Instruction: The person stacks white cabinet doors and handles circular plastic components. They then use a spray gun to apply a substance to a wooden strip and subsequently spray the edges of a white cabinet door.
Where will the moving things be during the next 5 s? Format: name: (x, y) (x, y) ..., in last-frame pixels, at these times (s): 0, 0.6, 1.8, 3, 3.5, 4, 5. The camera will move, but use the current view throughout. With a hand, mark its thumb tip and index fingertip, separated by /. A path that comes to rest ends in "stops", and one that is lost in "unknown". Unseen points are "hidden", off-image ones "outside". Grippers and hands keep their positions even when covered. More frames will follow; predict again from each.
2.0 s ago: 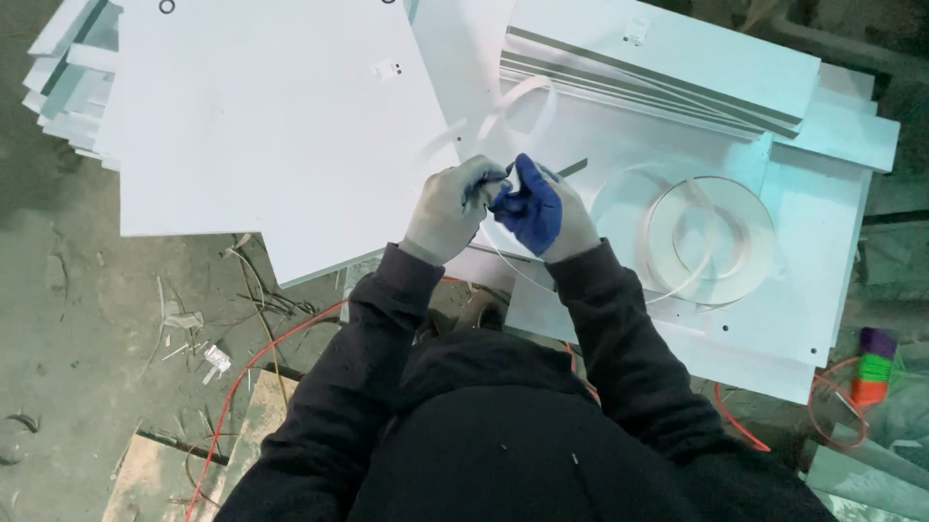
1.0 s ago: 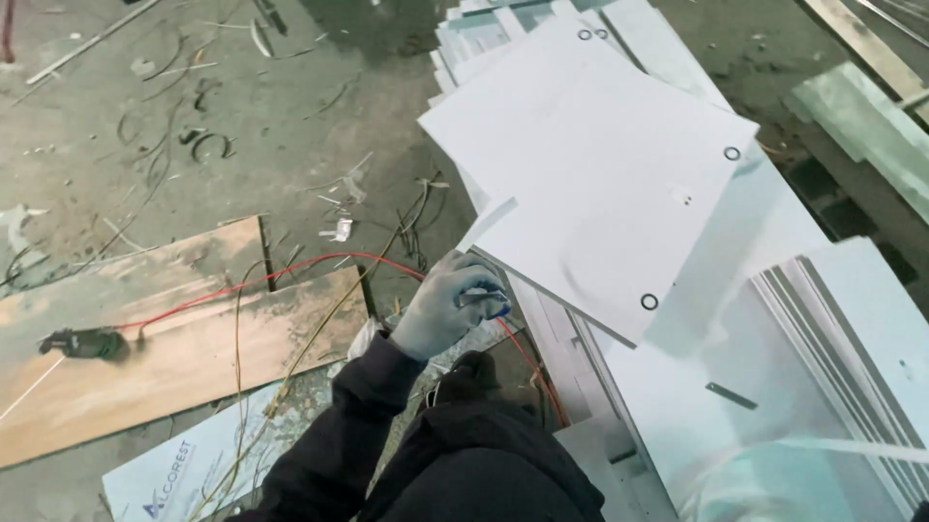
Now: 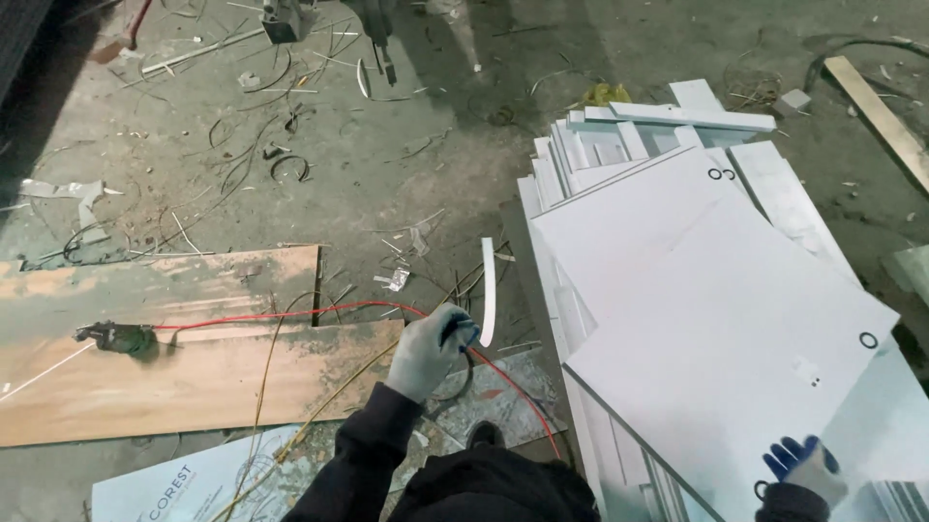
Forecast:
cut strip of white edge banding: (489, 297) (403, 280) (701, 82) (670, 227) (679, 258) (692, 217) (594, 309)
white cabinet door: (733, 355) (733, 355) (733, 355) (722, 321) (722, 281) (716, 281) (716, 132)
left hand: (467, 333)/(467, 332) (400, 273)/(400, 275) (611, 137)/(622, 140) (597, 284)/(613, 287) (594, 286)/(612, 289) (612, 245)/(624, 246) (587, 205)/(601, 215)
right hand: (812, 437)/(802, 440) (724, 363)/(767, 391) (546, 294)/(565, 311) (600, 510)/(581, 508) (565, 409)/(544, 416) (621, 463)/(606, 482) (664, 405)/(656, 395)

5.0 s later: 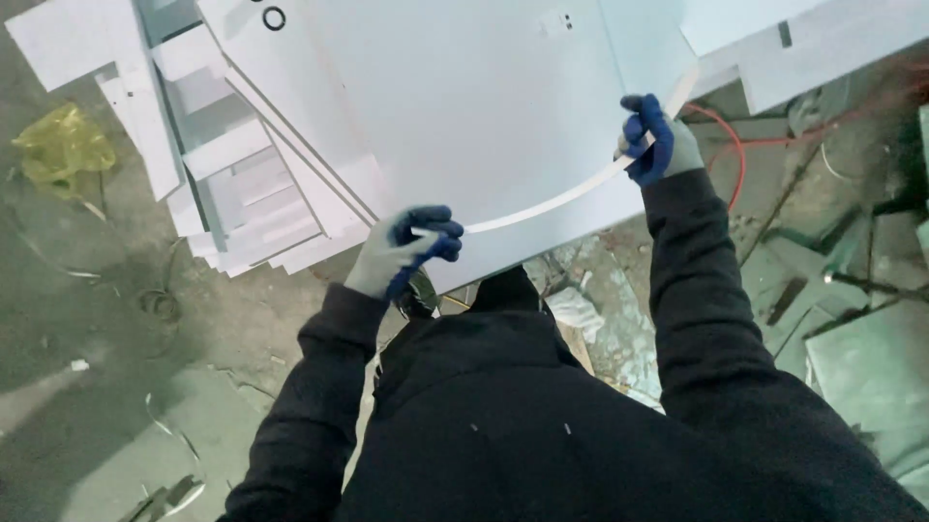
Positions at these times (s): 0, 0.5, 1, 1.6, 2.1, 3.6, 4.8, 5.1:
cut strip of white edge banding: (569, 196) (552, 254) (538, 253) (600, 300) hidden hidden outside outside
white cabinet door: (486, 94) (486, 94) (486, 94) (486, 94) (486, 94) outside outside outside
left hand: (447, 238)/(448, 212) (445, 294)/(447, 304) (428, 303)/(427, 298) (466, 311)/(473, 302) (439, 274)/(420, 277) outside/(64, 500) outside outside
right hand: (647, 92)/(624, 98) (635, 215)/(645, 218) (635, 200)/(653, 200) (737, 169)/(718, 169) (682, 126)/(662, 97) unknown

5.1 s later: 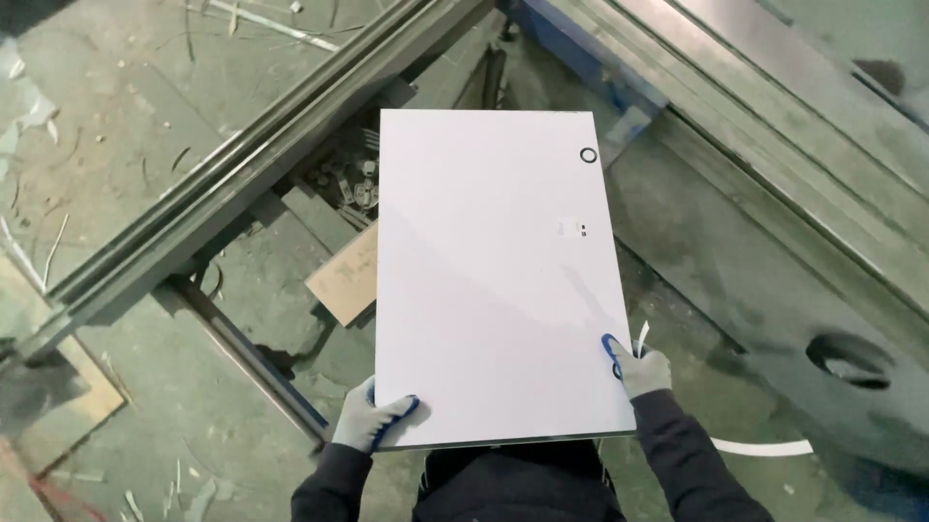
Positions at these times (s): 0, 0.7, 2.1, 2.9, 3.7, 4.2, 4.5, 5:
cut strip of white edge banding: (733, 447) (716, 270) (798, 262) (721, 219) outside outside outside outside
white cabinet door: (498, 273) (467, 282) (741, 148) (718, 184) stops
left hand: (414, 398)/(402, 378) (489, 426)/(470, 422) (626, 175)/(599, 178) (639, 291)/(600, 250) outside outside outside outside
right hand: (607, 338)/(615, 360) (592, 268)/(608, 280) (766, 249)/(766, 277) (609, 252)/(600, 223) outside outside outside outside

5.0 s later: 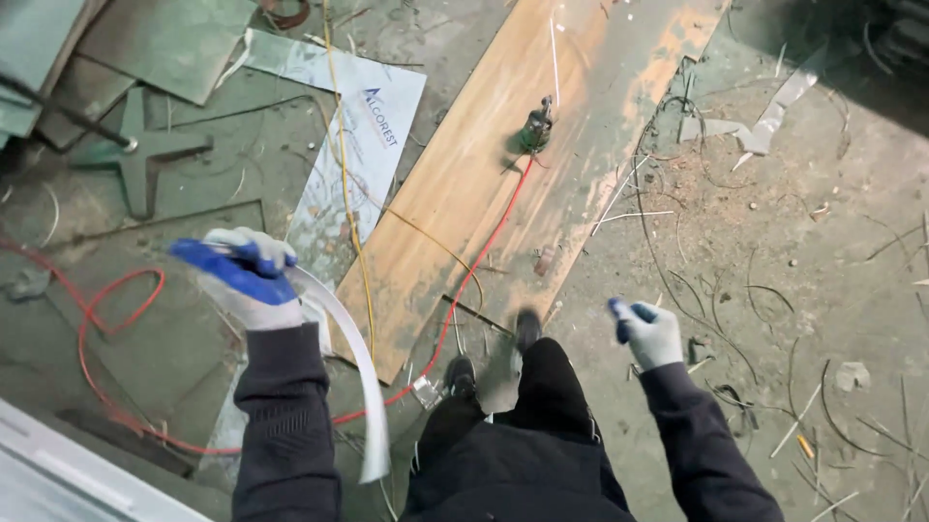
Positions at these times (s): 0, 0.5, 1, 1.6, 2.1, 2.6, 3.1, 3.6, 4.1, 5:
cut strip of white edge banding: (356, 341) (431, 197) (437, 193) (419, 174) (465, 288) (527, 443) outside outside outside outside
spray gun with green cup and red hose: (536, 129) (536, 129) (534, 134) (526, 86) (610, 264) outside outside outside outside outside
left hand: (186, 257)/(246, 253) (393, 154)/(401, 155) (403, 196)/(402, 199) (431, 171)/(423, 190) (520, 227)/(571, 233) (656, 439)/(681, 454) outside outside outside outside
right hand: (609, 304)/(612, 328) (554, 161)/(563, 164) (539, 151)/(539, 156) (561, 103)/(555, 108) (675, 304)/(656, 295) outside outside outside outside outside

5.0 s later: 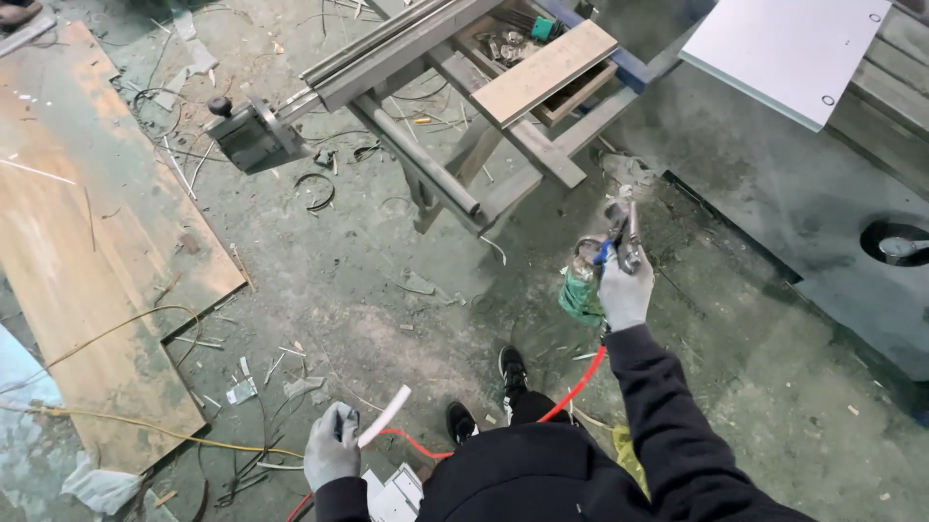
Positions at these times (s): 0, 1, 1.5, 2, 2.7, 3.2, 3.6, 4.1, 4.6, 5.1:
cut strip of white edge banding: (377, 423) (421, 399) (455, 374) (451, 350) (450, 136) (557, 61) (560, 66) (568, 69) (567, 70) (567, 83)
spray gun with green cup and red hose: (605, 261) (618, 273) (652, 255) (602, 248) (604, 162) (657, 83) (607, 114) (589, 120) (580, 116) (576, 106)
left hand: (354, 415)/(352, 416) (397, 417)/(395, 416) (427, 400)/(416, 387) (416, 350)/(414, 358) (387, 131)/(382, 135) (524, 75)/(517, 79) (516, 108)/(513, 100) (520, 114)/(517, 107) (518, 117)/(512, 109) (514, 133)/(506, 125)
right hand: (608, 247)/(610, 236) (622, 268)/(623, 257) (645, 246)/(646, 233) (595, 244)/(594, 233) (602, 152)/(621, 111) (656, 77)/(661, 67) (620, 108)/(617, 110) (589, 115)/(588, 119) (579, 108)/(581, 113) (569, 95)/(575, 97)

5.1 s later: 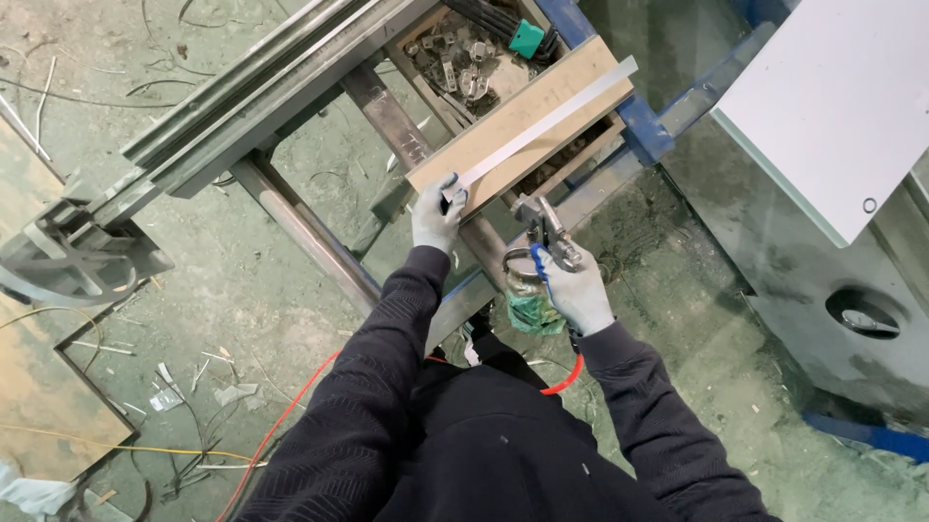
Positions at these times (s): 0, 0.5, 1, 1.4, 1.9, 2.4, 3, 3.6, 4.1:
cut strip of white edge banding: (543, 126) (533, 128) (525, 133) (540, 121) (541, 122) (542, 120) (514, 143) (526, 128) (526, 126)
spray gun with green cup and red hose: (539, 261) (523, 276) (510, 290) (519, 285) (507, 288) (510, 284) (548, 264) (563, 259) (574, 245)
left hand: (463, 191)/(453, 175) (454, 196)/(441, 179) (444, 203)/(432, 187) (450, 202)/(441, 186) (451, 203)/(438, 191) (450, 206)/(435, 193) (447, 207)/(435, 198) stops
right hand: (532, 236)/(540, 248) (517, 259)/(527, 275) (503, 276)/(509, 283) (507, 265)/(514, 276) (496, 274)/(505, 283) (506, 269)/(513, 276) (536, 236)/(545, 253) (555, 224)/(565, 240) (577, 218)/(578, 231)

